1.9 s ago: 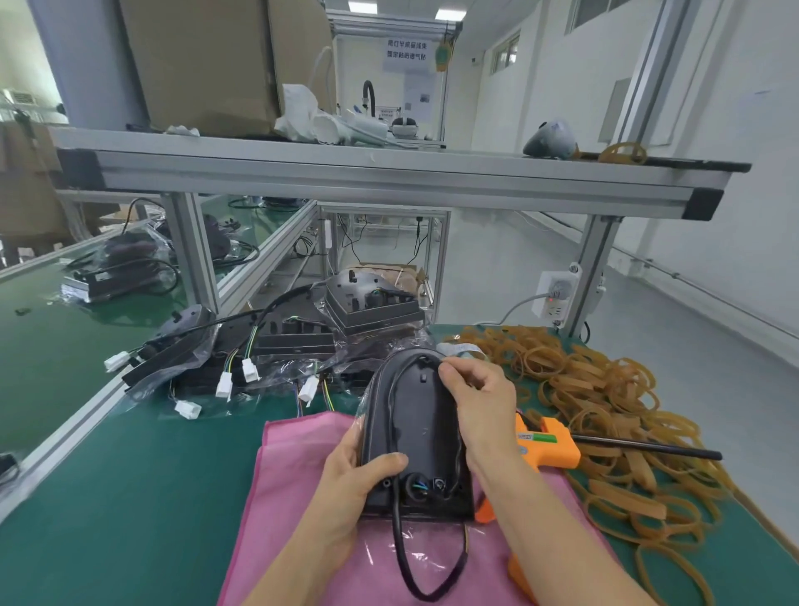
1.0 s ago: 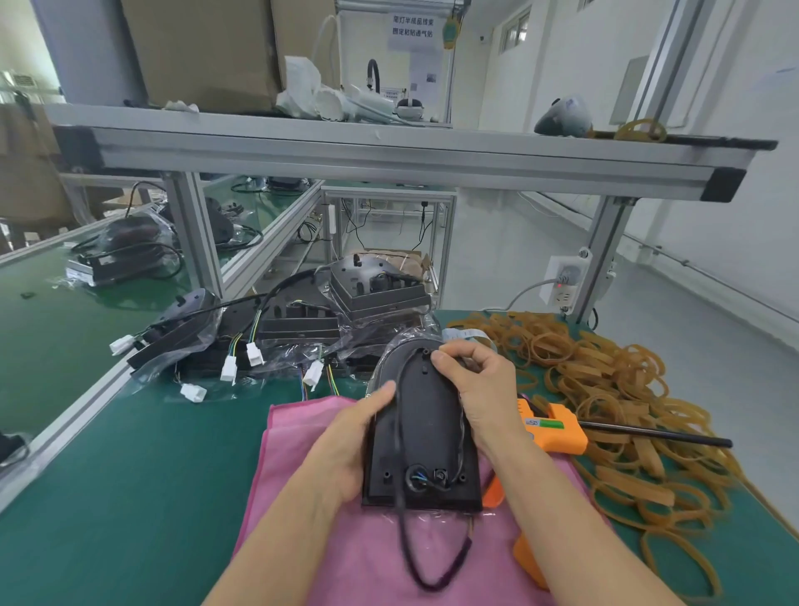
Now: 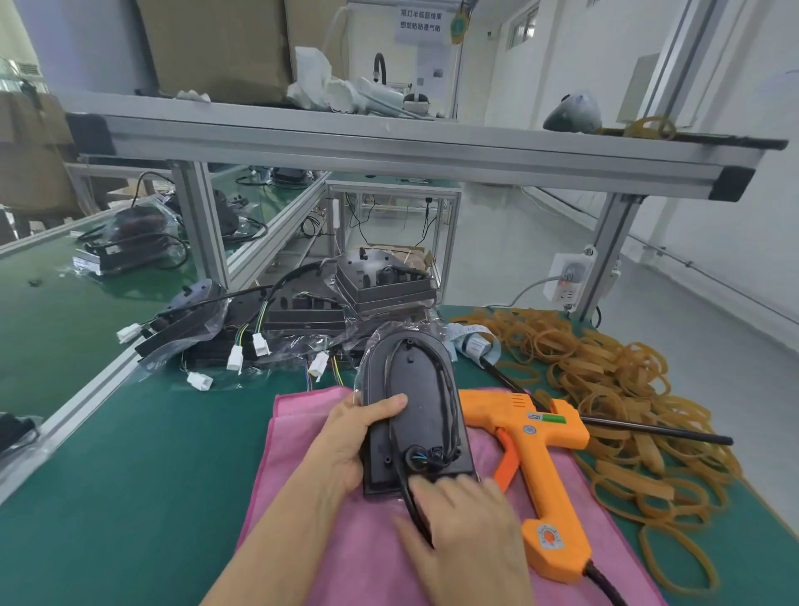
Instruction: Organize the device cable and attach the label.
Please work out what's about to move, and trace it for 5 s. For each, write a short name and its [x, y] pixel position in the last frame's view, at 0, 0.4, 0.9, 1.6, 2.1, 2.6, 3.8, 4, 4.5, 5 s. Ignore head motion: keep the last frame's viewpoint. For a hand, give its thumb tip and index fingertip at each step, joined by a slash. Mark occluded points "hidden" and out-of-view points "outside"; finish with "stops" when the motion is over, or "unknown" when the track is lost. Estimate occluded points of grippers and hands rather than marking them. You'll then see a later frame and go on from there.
black device with cable: [415, 412] [414, 416] [405, 420] [392, 495] [400, 471] [412, 476] [401, 469] [397, 470] [403, 471] [405, 477]
orange glue gun: [524, 427] [524, 427] [524, 427] [524, 427] [524, 427] [524, 427] [565, 419] stops
left hand: [411, 408]/[406, 398] [419, 424]/[404, 400] [401, 443]/[393, 399] [391, 528]/[389, 462] [401, 479]/[377, 444] [397, 453]/[413, 411] [477, 455]/[485, 419] [477, 451]/[478, 418] [394, 551]/[401, 483] [410, 492]/[396, 491]
right hand: [392, 502]/[410, 488] [427, 504]/[423, 517] [483, 497]/[460, 479] [446, 507]/[448, 489] [482, 477]/[478, 450] [482, 492]/[478, 488] [558, 450]/[573, 458] [433, 520]/[440, 529] [441, 511]/[442, 533] [453, 462]/[446, 472]

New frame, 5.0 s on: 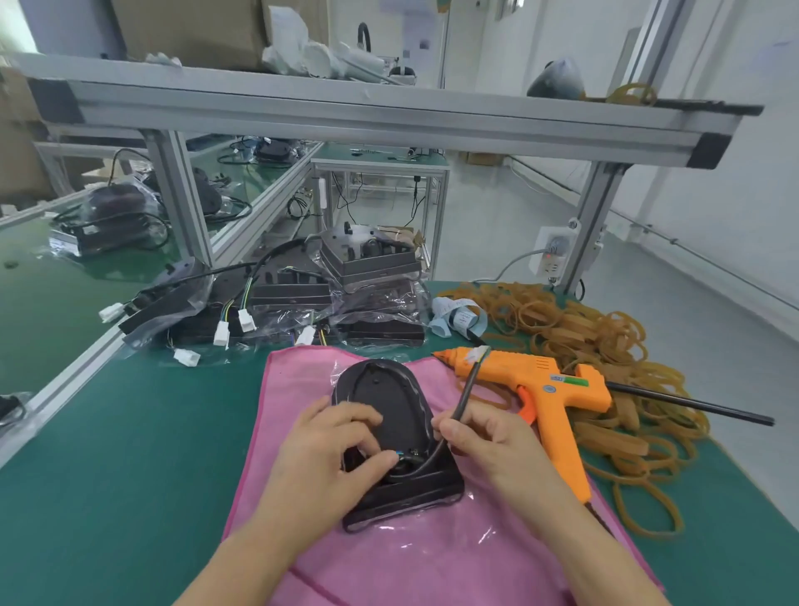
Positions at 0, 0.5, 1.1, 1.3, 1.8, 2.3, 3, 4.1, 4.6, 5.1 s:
curled strip of labels: [458, 319] [458, 319] [458, 319] [458, 319] [458, 319] [441, 310] [458, 323] [463, 339] [460, 324] [460, 324]
left hand: [395, 453]/[382, 452] [431, 463]/[444, 453] [364, 369]/[345, 367] [363, 374]/[364, 382] [439, 425]/[446, 431] [464, 400]/[466, 388] [458, 329]/[460, 293] [410, 346]/[420, 317] [368, 399]/[364, 374] [372, 395]/[347, 369]
right hand: [437, 425]/[431, 434] [421, 425]/[420, 409] [407, 411]/[424, 425] [400, 409]/[413, 396] [430, 398]/[443, 404] [443, 305]/[438, 304] [466, 314]/[461, 301] [480, 315]/[482, 329] [385, 387]/[394, 401] [403, 386]/[432, 370]

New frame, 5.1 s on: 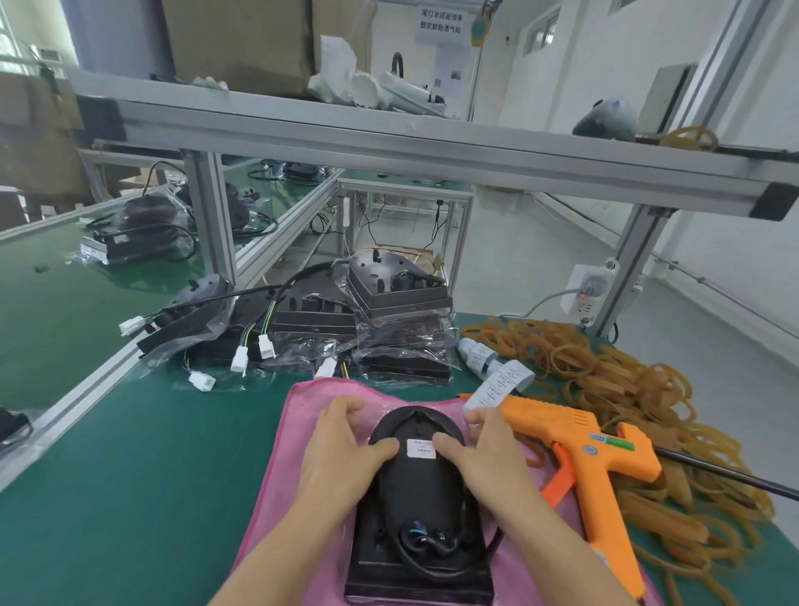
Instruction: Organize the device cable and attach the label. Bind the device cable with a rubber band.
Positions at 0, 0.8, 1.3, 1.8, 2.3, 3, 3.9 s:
black device with cable: [419, 502] [420, 485] [422, 484] [421, 478] [421, 478] [425, 489] [427, 481]
small white label: [421, 449] [422, 436] [428, 436] stops
tan rubber band: hidden hidden hidden hidden hidden [514, 380] [457, 407]
left hand: [394, 441]/[369, 409] [410, 461]/[412, 424] [428, 459]/[430, 426] [413, 433]/[417, 393] [418, 449]/[427, 398] [412, 453]/[424, 395] [426, 424]/[420, 369]
right hand: [429, 434]/[460, 417] [441, 438]/[477, 384] [449, 435]/[455, 400] [577, 382]/[546, 365] [544, 368]/[555, 378] [504, 372]/[491, 350] [430, 428]/[435, 414]

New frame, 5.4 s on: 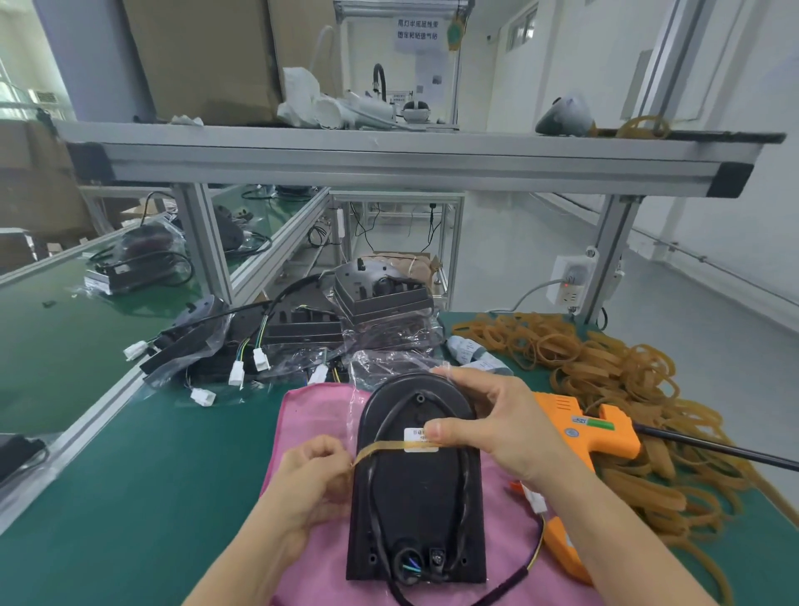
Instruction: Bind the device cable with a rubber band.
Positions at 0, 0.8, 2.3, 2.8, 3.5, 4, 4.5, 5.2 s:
black device with cable: [417, 477] [402, 458] [400, 451] [405, 471] [397, 474] [395, 469] [385, 459] [388, 467]
small white label: [421, 440] [400, 415] [390, 402] [403, 418] [396, 423] [392, 421] [378, 410] [376, 423]
tan rubber band: [390, 446] [396, 419] [386, 407] [402, 418] [395, 421] [389, 419] [374, 411] [362, 435]
tan rubber band: hidden hidden hidden hidden hidden hidden [483, 377] [458, 446]
left hand: [352, 472]/[343, 466] [399, 496]/[397, 451] [396, 507]/[394, 430] [399, 512]/[397, 431] [383, 494]/[396, 435] [389, 504]/[391, 428] [384, 495]/[383, 429] [474, 474]/[458, 466]
right hand: [427, 436]/[427, 373] [453, 432]/[446, 427] [433, 465]/[443, 405] [444, 460]/[452, 396] [561, 359]/[557, 369] [547, 367]/[548, 371] [515, 369]/[494, 359] [457, 450]/[454, 481]

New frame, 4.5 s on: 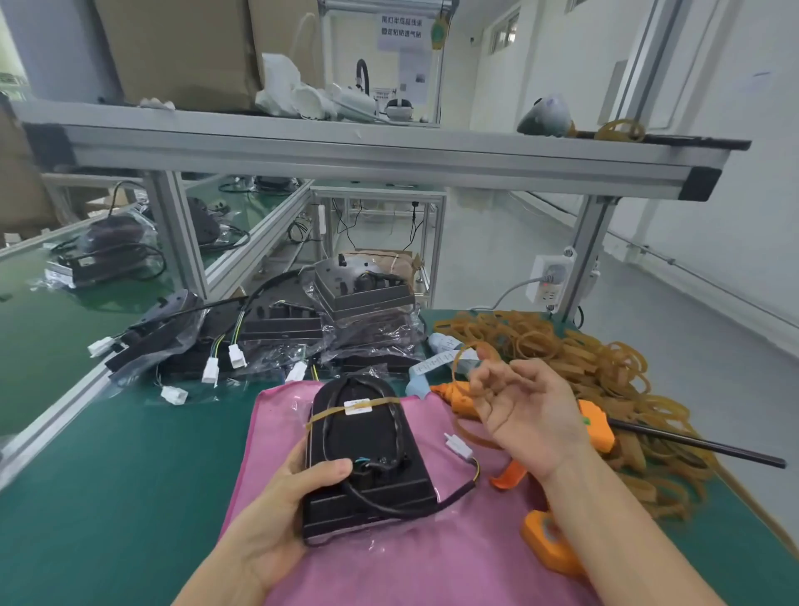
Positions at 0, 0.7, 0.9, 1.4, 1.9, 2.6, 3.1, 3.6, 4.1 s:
black device with cable: [365, 456] [368, 464] [368, 464] [368, 464] [368, 464] [367, 464] [372, 466] [375, 451] [386, 422]
small white label: [358, 406] [356, 420] [356, 420] [356, 420] [356, 420] [359, 421] [361, 420] [383, 405] [384, 376]
tan rubber band: [353, 407] [341, 432] [341, 432] [341, 432] [341, 432] [351, 427] [354, 426] [372, 411] [376, 383]
tan rubber band: [464, 372] [438, 442] [441, 437] [435, 429] [463, 440] [470, 544] [429, 451] [435, 478] [450, 445]
left hand: [363, 493]/[363, 426] [454, 470]/[439, 462] [437, 456]/[443, 425] [418, 431]/[436, 431] [442, 460]/[455, 459] [420, 525]/[417, 516] [337, 472]/[330, 445] [366, 484]/[357, 444] [386, 459]/[378, 420]
right hand: [496, 365]/[475, 355] [437, 446]/[434, 477] [435, 440]/[435, 467] [456, 443]/[430, 418] [481, 375]/[425, 416] [437, 506]/[431, 555] [399, 452]/[420, 476] [400, 470]/[398, 488] [416, 432]/[411, 453]

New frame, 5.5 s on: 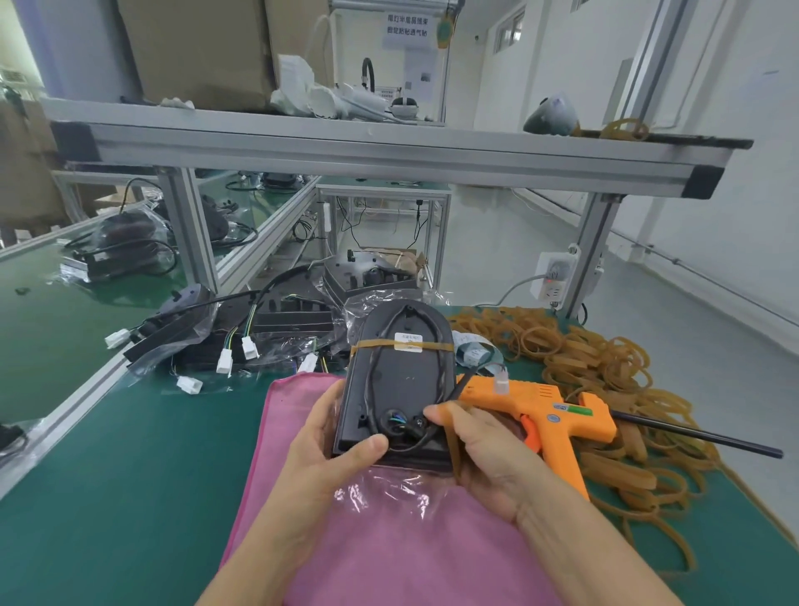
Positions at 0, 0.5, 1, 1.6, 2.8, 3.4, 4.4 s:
black device with cable: [399, 387] [412, 355] [415, 377] [440, 397] [422, 410] [400, 410] [349, 408]
small white label: [408, 342] [425, 324] [417, 335] [440, 352] [411, 356] [384, 365] [326, 359]
tan rubber band: [403, 345] [427, 326] [417, 338] [436, 355] [406, 357] [384, 366] [327, 359]
tan rubber band: [451, 440] [441, 400] [407, 421] [422, 437] [410, 413] [399, 424] [352, 402]
left hand: [394, 453]/[359, 376] [428, 433]/[416, 440] [330, 456]/[346, 442] [346, 459]/[367, 438] [361, 432]/[349, 432] [411, 448]/[397, 411] [348, 426]/[342, 403]
right hand: [418, 417]/[408, 418] [403, 394]/[413, 398] [426, 421]/[426, 409] [463, 440]/[453, 428] [460, 429]/[444, 421] [427, 426]/[419, 398] [449, 377]/[455, 400]

